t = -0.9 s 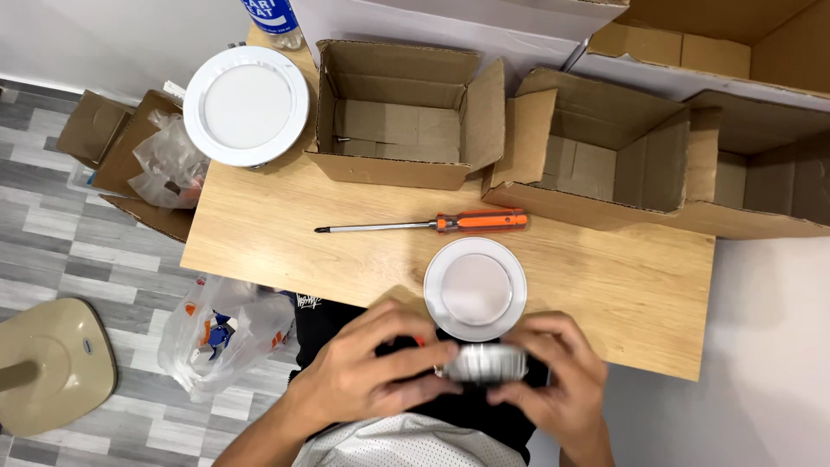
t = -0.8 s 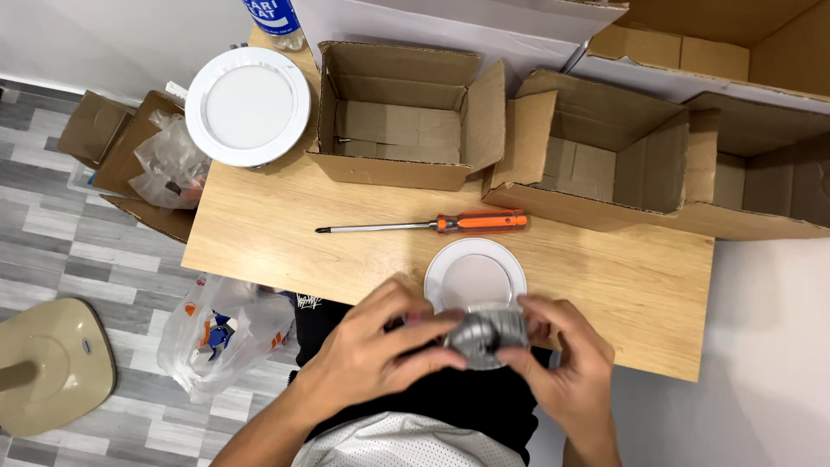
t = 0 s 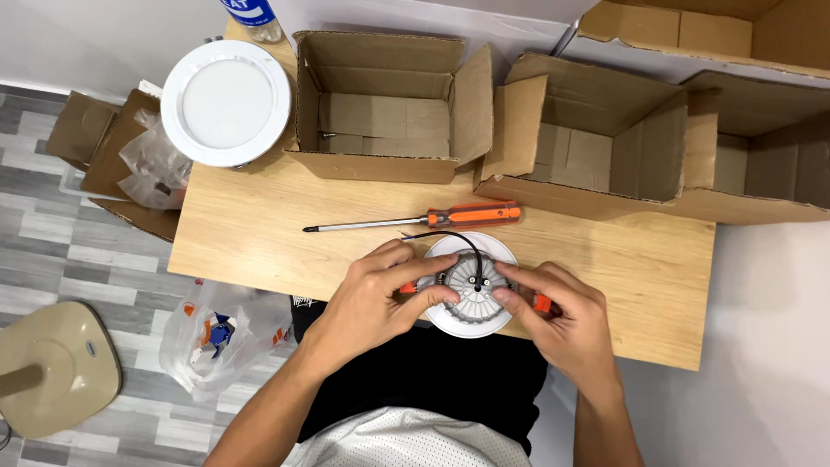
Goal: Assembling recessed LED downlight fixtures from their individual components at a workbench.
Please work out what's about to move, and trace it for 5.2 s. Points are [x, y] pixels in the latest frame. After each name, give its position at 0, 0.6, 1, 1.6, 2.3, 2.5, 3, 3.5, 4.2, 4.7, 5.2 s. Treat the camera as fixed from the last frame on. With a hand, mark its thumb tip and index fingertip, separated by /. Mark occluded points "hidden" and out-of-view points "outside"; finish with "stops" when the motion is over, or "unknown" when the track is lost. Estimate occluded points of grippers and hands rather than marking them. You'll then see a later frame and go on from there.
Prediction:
left hand: [453, 295]/[458, 260] [457, 297]/[454, 256] [457, 320]/[458, 251] [459, 321]/[458, 253] [456, 321]/[456, 252] [453, 320]/[454, 252] [454, 316]/[453, 253] [458, 319]/[452, 250] [460, 326]/[468, 252] [474, 331]/[491, 283] [488, 344]/[498, 280]
right hand: [495, 294]/[497, 267] [496, 287]/[494, 267] [494, 288]/[494, 267] [494, 288]/[494, 267] [494, 287]/[496, 267] [495, 286]/[500, 262] [494, 288]/[494, 258] [476, 323]/[494, 255] [479, 323]/[496, 258] [485, 327]/[505, 263] [492, 324]/[503, 262]

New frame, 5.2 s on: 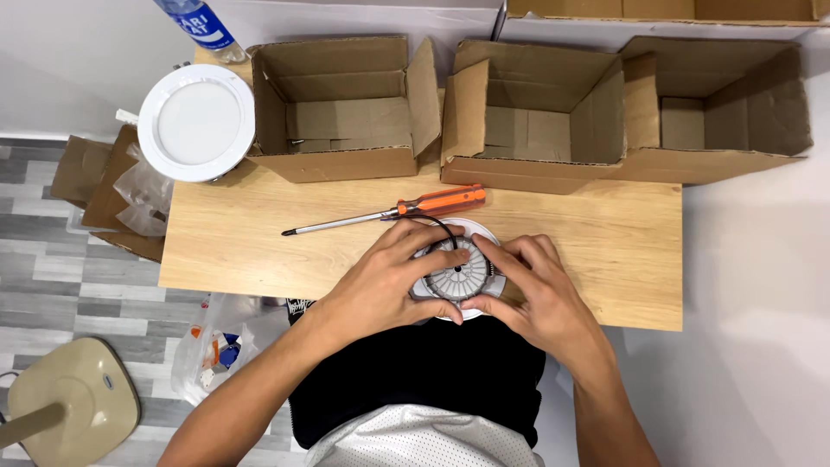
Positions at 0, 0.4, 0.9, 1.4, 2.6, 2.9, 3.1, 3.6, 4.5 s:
gray finned heat sink with black wire and orange clips: [456, 270] [457, 269] [457, 267] [457, 268] [459, 267] [458, 268] [462, 266] [463, 274] [464, 322]
white round downlight trim with diffuser: [456, 269] [454, 267] [454, 264] [455, 263] [457, 261] [456, 263] [460, 265] [465, 273] [495, 327]
left hand: [463, 319]/[466, 258] [453, 307]/[465, 257] [452, 302]/[463, 258] [443, 297]/[463, 258] [443, 294]/[469, 256] [435, 292]/[467, 255] [440, 299]/[483, 234] [445, 304]/[491, 237] [469, 380]/[486, 276]
right hand: [470, 303]/[472, 240] [468, 302]/[471, 238] [469, 301]/[473, 240] [471, 302]/[476, 241] [467, 303]/[477, 236] [466, 301]/[477, 235] [467, 302]/[478, 239] [469, 308]/[487, 251] [467, 409]/[527, 242]

